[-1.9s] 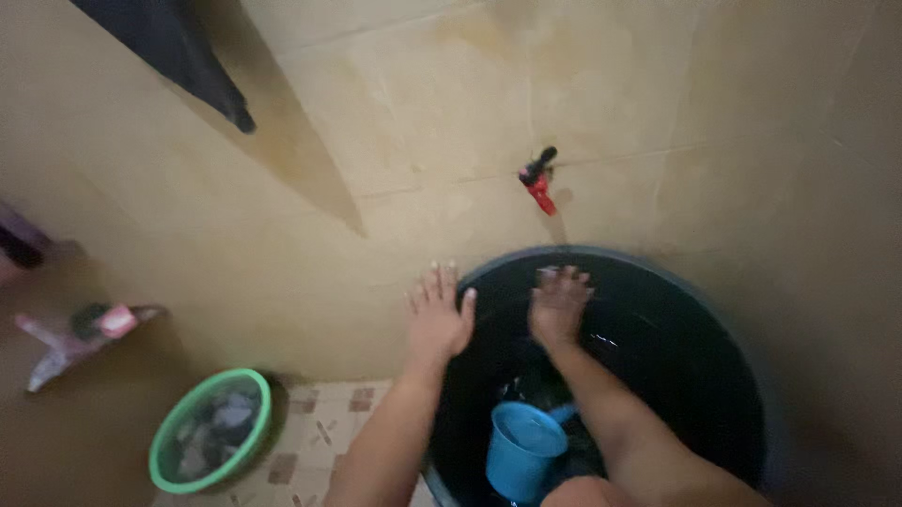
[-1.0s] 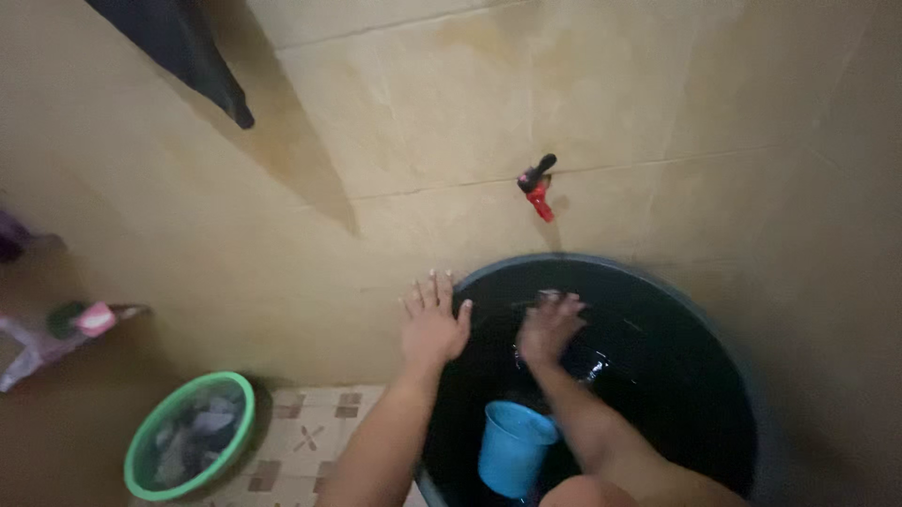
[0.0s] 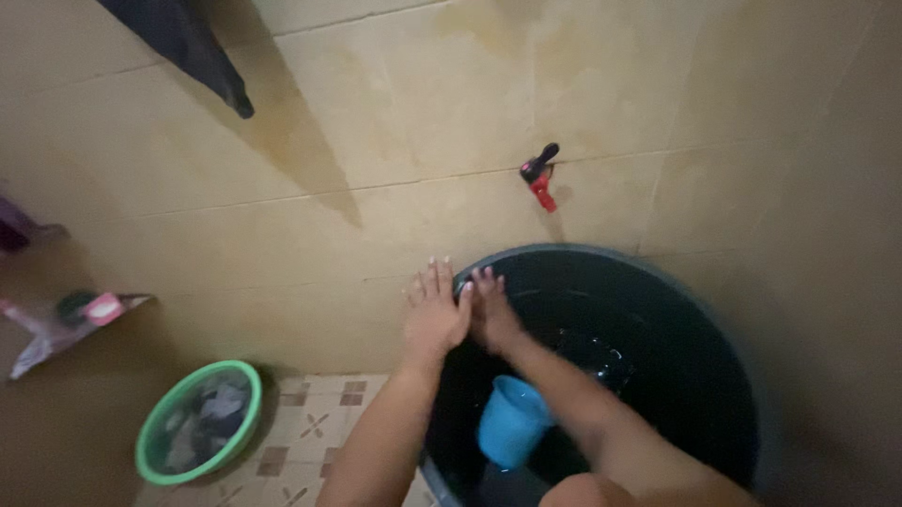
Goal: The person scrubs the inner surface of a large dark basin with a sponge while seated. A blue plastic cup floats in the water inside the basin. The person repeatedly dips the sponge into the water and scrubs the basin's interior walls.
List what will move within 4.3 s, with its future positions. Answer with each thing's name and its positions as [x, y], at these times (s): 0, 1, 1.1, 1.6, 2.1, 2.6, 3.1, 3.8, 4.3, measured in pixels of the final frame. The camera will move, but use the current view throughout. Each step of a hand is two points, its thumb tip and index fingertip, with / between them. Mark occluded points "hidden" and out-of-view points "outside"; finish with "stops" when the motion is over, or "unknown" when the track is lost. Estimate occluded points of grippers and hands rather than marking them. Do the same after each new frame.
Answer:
small scrubbing sponge: [476, 283] hidden hidden hidden [524, 258] [549, 249] [531, 246] [556, 241] [603, 239]
left hand: [469, 286]/[443, 260] [439, 270]/[413, 244] [435, 271]/[410, 245] [452, 284]/[429, 259] [461, 283]/[440, 258] [451, 275]/[434, 254] [454, 272]/[439, 251] stops
right hand: [476, 304]/[479, 275] [466, 281]/[463, 268] [441, 313]/[435, 280] [460, 294]/[455, 284] [506, 277]/[506, 258] [520, 262]/[527, 239] [502, 264]/[509, 241] [539, 247]/[541, 243] [572, 245]/[592, 229]

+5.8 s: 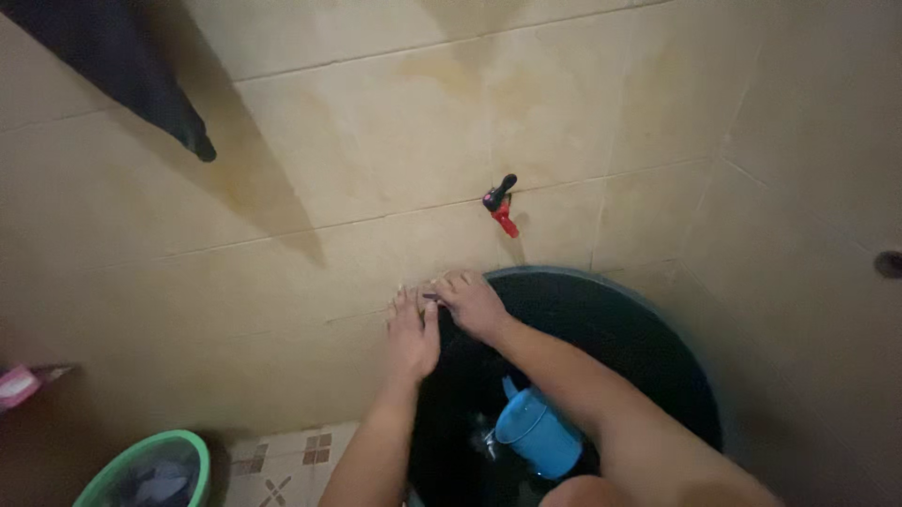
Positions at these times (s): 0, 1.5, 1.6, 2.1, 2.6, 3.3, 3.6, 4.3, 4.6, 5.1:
small scrubbing sponge: [438, 292] hidden [486, 274] hidden hidden [521, 256] [517, 251] [550, 250] hidden hidden
left hand: [433, 303]/[410, 284] [436, 305]/[408, 279] [431, 306]/[401, 281] [415, 298]/[383, 276] [427, 300]/[393, 275] [446, 300]/[417, 276] [443, 301]/[415, 274] [447, 298]/[424, 271] [449, 301]/[428, 278] [452, 302]/[432, 279]
right hand: [450, 304]/[442, 287] [425, 320]/[429, 291] [450, 294]/[460, 275] [419, 333]/[407, 311] [412, 344]/[400, 308] [469, 276]/[478, 252] [500, 263]/[501, 260] [544, 268]/[544, 242] [438, 304]/[436, 280] [441, 333]/[448, 304]

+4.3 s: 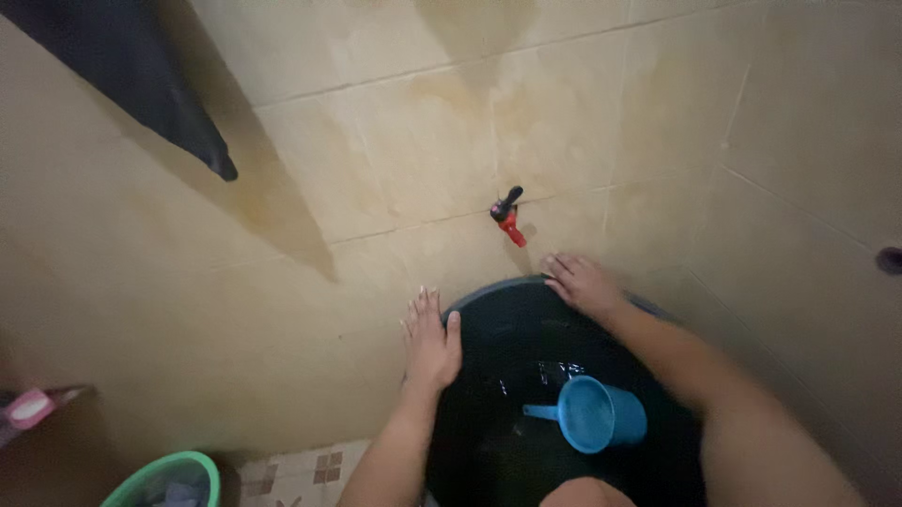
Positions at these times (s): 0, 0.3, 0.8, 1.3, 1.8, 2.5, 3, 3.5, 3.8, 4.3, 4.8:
small scrubbing sponge: [552, 265] hidden hidden hidden [527, 281] [475, 290] [482, 283] [541, 283] [483, 293] [506, 280] [560, 273]
left hand: [455, 314]/[431, 289] [456, 317]/[434, 296] [459, 318]/[438, 296] [460, 319]/[437, 298] [460, 319]/[438, 297] [463, 313]/[436, 292] [454, 304]/[418, 289] [465, 304]/[432, 287] [473, 299]/[440, 275] stops
right hand: [547, 283]/[546, 257] [445, 321]/[442, 297] [448, 351]/[454, 321] [463, 356]/[468, 332] [498, 293]/[513, 295] [471, 306]/[469, 290] [476, 297]/[472, 290] [517, 288]/[524, 284] [470, 296]/[478, 284] [495, 287]/[507, 286] [534, 282]/[541, 295]

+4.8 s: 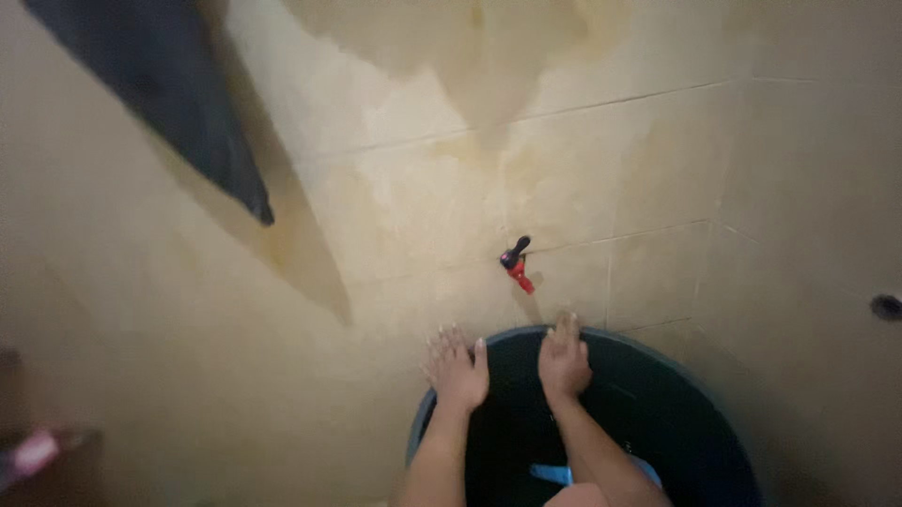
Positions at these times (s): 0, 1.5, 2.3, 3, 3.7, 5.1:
small scrubbing sponge: [565, 324] [560, 334] [561, 325] [562, 325] [533, 320] hidden
right hand: [540, 333]/[548, 346] [537, 332]/[543, 329] [535, 333]/[550, 329] [542, 328]/[551, 339] [533, 323]/[544, 325] [484, 395]/[487, 371]

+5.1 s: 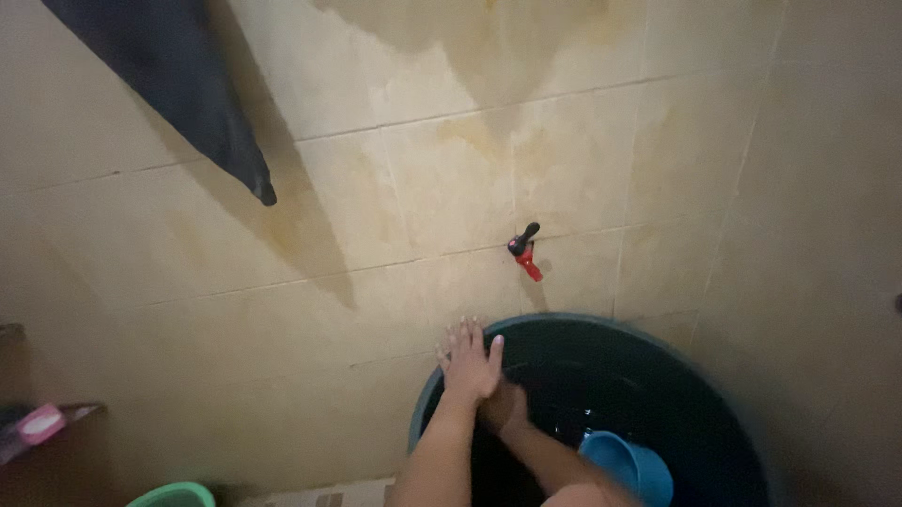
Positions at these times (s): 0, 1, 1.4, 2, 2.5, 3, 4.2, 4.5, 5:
small scrubbing sponge: hidden [528, 368] [514, 348] [559, 312] [609, 317] [626, 315] [553, 335] [542, 335] [570, 315]
left hand: [499, 339]/[471, 320] [496, 338]/[467, 319] [490, 364]/[461, 330] [494, 371]/[462, 330] [495, 371]/[462, 328] [487, 367]/[463, 331] [459, 380]/[449, 374] [474, 374]/[448, 357] [495, 379]/[467, 345]
right hand: [489, 385]/[492, 361] [499, 379]/[516, 366] [497, 364]/[516, 337] [537, 317]/[562, 303] [580, 329]/[596, 303] [615, 332]/[628, 304] [544, 350]/[561, 323] [519, 344]/[548, 315] [553, 322]/[559, 314]

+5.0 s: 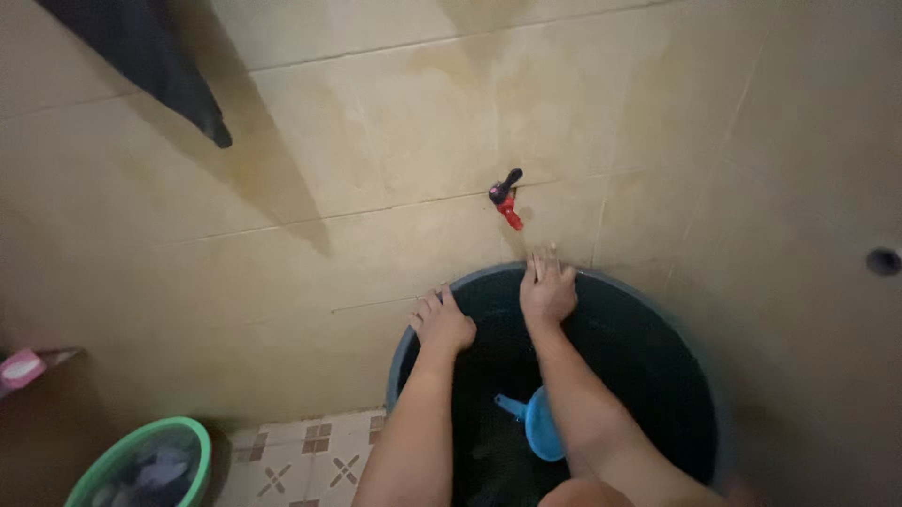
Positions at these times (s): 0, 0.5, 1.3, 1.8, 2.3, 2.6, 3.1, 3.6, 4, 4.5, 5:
small scrubbing sponge: [545, 261] [562, 259] [572, 262] [566, 259] [543, 257] [557, 254] [513, 265] [505, 291] [555, 293] [565, 268] [489, 268]
right hand: [527, 267]/[535, 259] [547, 261]/[554, 250] [547, 274]/[558, 252] [553, 262]/[560, 261] [532, 262]/[548, 259] [539, 258]/[552, 252] [502, 284]/[518, 272] [508, 313]/[520, 294] [529, 306]/[561, 289] [530, 273]/[563, 259] [487, 285]/[499, 270]

